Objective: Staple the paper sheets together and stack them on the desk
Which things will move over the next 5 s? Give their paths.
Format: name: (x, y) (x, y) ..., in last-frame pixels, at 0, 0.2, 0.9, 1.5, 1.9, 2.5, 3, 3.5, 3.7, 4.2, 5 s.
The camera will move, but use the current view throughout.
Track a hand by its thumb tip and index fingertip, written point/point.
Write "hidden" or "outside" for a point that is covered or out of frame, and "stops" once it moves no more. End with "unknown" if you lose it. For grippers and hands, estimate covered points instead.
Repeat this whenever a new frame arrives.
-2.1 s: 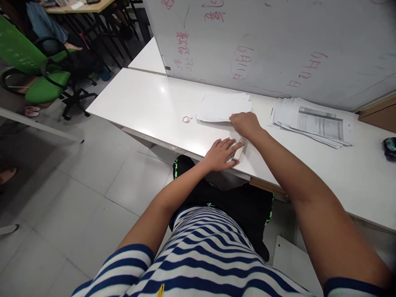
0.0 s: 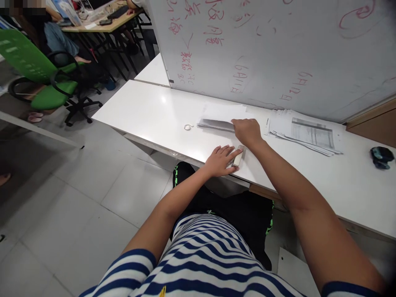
bunch of white paper sheets: (224, 116) (237, 109) (264, 176) (276, 183) (281, 188) (274, 190) (272, 189) (284, 201) (290, 202) (283, 198) (276, 197)
handwritten paper sheet: hidden hidden hidden hidden hidden (245, 160) (245, 155) (223, 119) (218, 110) (223, 113) (237, 116)
left hand: (239, 168)/(242, 150) (241, 171)/(236, 142) (244, 164)/(244, 161) (261, 171)/(256, 167) (257, 171)/(253, 166) (250, 168)/(244, 176) (238, 150)/(232, 147) unknown
right hand: (237, 126)/(233, 123) (255, 126)/(253, 117) (267, 203)/(267, 191) (292, 220)/(312, 201) (321, 213)/(307, 193) (296, 204)/(295, 196) (294, 205)/(291, 197) (310, 219)/(305, 211) (313, 222)/(309, 215) (307, 218)/(302, 210) (299, 215)/(298, 207)

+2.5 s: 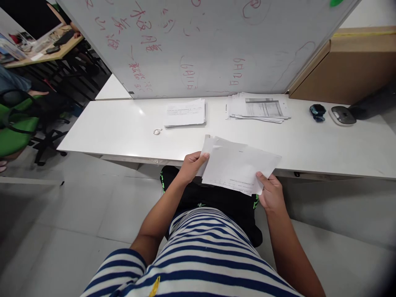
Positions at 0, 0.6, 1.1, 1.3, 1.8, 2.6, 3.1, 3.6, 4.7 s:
bunch of white paper sheets: (238, 167) (241, 166) (253, 174) (258, 173) (252, 171) (239, 172) (240, 176) (241, 171) (268, 138)
handwritten paper sheet: (207, 148) (206, 144) (186, 117) (181, 110) (186, 112) stops
left hand: (207, 154)/(208, 162) (195, 141)/(193, 140) unknown
right hand: (258, 172)/(258, 166) (258, 175)/(257, 169) (272, 182)/(271, 176) (276, 184)/(275, 179) (270, 182)/(269, 176) (260, 181)/(261, 175) (264, 183)/(260, 177) (271, 182)/(264, 177) (269, 150)/(277, 144)

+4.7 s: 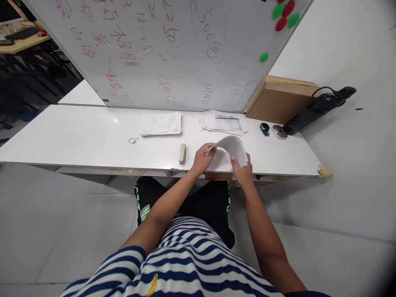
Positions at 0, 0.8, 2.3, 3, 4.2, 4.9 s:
bunch of white paper sheets: (231, 147) (235, 155) (226, 152) (217, 180) (212, 182) (204, 180)
left hand: (216, 147)/(217, 146) (221, 150)/(220, 149) (213, 150)/(213, 149) (184, 141)/(185, 139) (193, 143)/(193, 142) (192, 142)/(192, 144)
right hand: (232, 156)/(238, 151) (243, 156)/(246, 155) (233, 155)/(235, 150) (226, 178)/(228, 175) (218, 180)/(220, 175) (212, 180)/(214, 177)

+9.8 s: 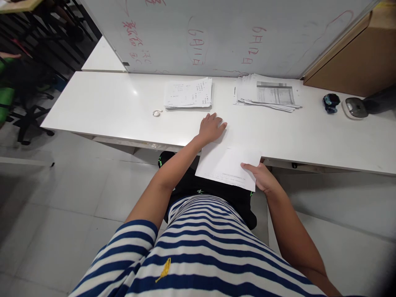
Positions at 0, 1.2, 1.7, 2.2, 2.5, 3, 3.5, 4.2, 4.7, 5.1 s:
bunch of white paper sheets: (228, 163) (228, 162) (229, 163) (229, 163) (229, 162) (231, 167) (232, 169) (230, 166) (228, 163) (227, 166)

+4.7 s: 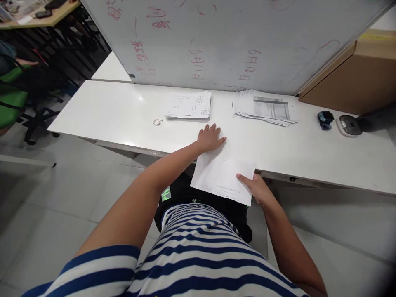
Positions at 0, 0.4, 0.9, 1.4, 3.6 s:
bunch of white paper sheets: (223, 173) (223, 177) (246, 173) (269, 170) (269, 108)

